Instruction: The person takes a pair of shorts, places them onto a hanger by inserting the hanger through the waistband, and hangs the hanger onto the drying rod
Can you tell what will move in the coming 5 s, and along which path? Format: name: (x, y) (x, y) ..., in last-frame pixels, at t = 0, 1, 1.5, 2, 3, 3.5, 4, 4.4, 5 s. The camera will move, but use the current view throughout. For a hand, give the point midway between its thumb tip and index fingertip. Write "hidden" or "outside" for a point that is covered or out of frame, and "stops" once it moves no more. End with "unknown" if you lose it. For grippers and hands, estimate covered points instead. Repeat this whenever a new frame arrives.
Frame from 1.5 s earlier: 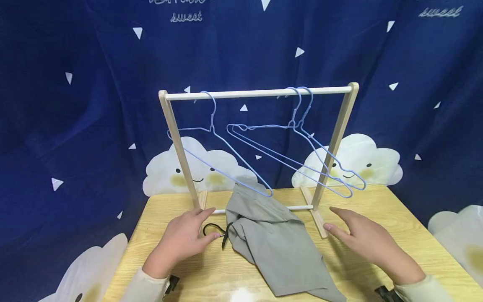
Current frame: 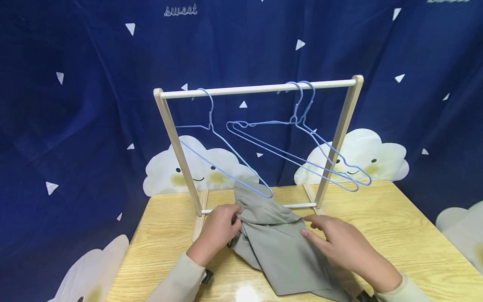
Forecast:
gray drawstring shorts: (281, 243) (298, 257) (304, 262) (303, 261) (311, 260) (297, 242) (293, 238) (285, 245) (276, 258)
left hand: (242, 216) (274, 252) (285, 266) (277, 250) (266, 259) (243, 232) (213, 226) (207, 229) (214, 233)
right hand: (304, 225) (294, 206) (290, 218) (299, 208) (313, 205) (343, 196) (367, 190) (358, 204) (340, 246)

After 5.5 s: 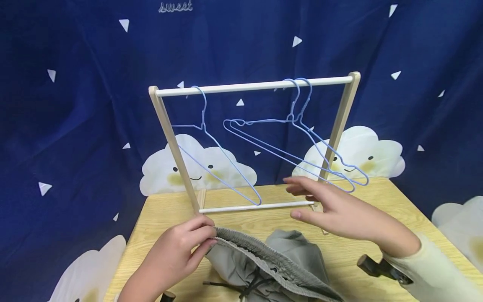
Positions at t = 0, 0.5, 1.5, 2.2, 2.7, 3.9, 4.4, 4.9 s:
blue wire hanger: (206, 146) (207, 143) (209, 134) (252, 135) (278, 164) (303, 228) (310, 243) (302, 246)
right hand: (288, 195) (233, 167) (238, 163) (280, 172) (317, 202) (357, 253) (365, 262) (356, 262)

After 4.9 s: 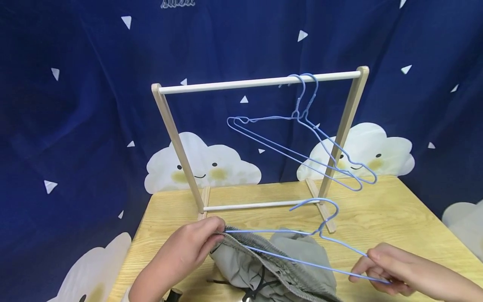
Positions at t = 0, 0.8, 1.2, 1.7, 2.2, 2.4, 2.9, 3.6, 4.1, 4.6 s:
gray drawstring shorts: (273, 270) (270, 269) (268, 268) (262, 265) (260, 263) (257, 263) (250, 262) (247, 262) (241, 260) (230, 255)
blue wire hanger: (307, 247) (280, 243) (267, 244) (259, 241) (258, 236) (256, 236) (250, 230) (250, 231) (239, 223) (224, 215)
left hand: (225, 236) (231, 235) (244, 237) (258, 227) (264, 222) (259, 222) (252, 218) (250, 217) (237, 213) (220, 205)
right hand: (363, 263) (333, 250) (323, 250) (315, 246) (311, 243) (311, 238) (308, 230) (286, 287) (289, 286) (317, 272)

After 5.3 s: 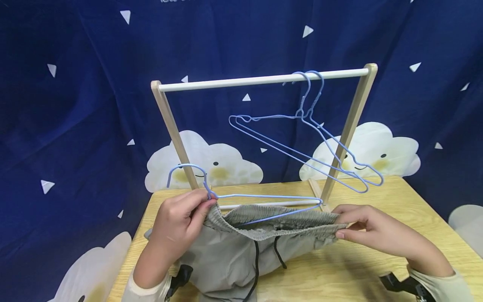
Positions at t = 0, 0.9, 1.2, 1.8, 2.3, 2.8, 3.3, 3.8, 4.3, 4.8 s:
gray drawstring shorts: (240, 250) (249, 250) (251, 252) (257, 261) (268, 269) (274, 271) (279, 274) (282, 274) (283, 268) (283, 264)
blue wire hanger: (221, 213) (234, 218) (237, 219) (252, 229) (270, 238) (277, 242) (284, 248) (288, 247) (304, 237) (296, 228)
left hand: (217, 202) (231, 212) (234, 213) (251, 222) (270, 233) (277, 238) (286, 243) (282, 241) (261, 227) (244, 217)
right hand: (338, 237) (332, 205) (328, 212) (315, 222) (298, 238) (292, 243) (290, 247) (295, 245) (314, 231) (326, 226)

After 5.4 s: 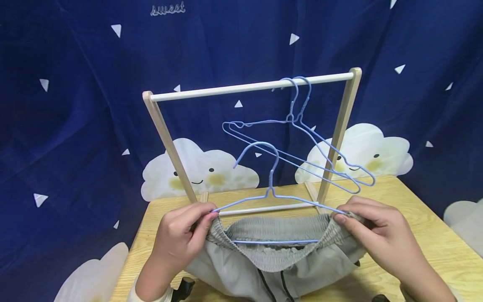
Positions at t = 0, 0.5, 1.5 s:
gray drawstring shorts: (273, 262) (277, 259) (275, 197)
blue wire hanger: (272, 219) (278, 213) (265, 131)
left hand: (218, 213) (213, 211) (200, 186)
right hand: (339, 219) (347, 214) (330, 141)

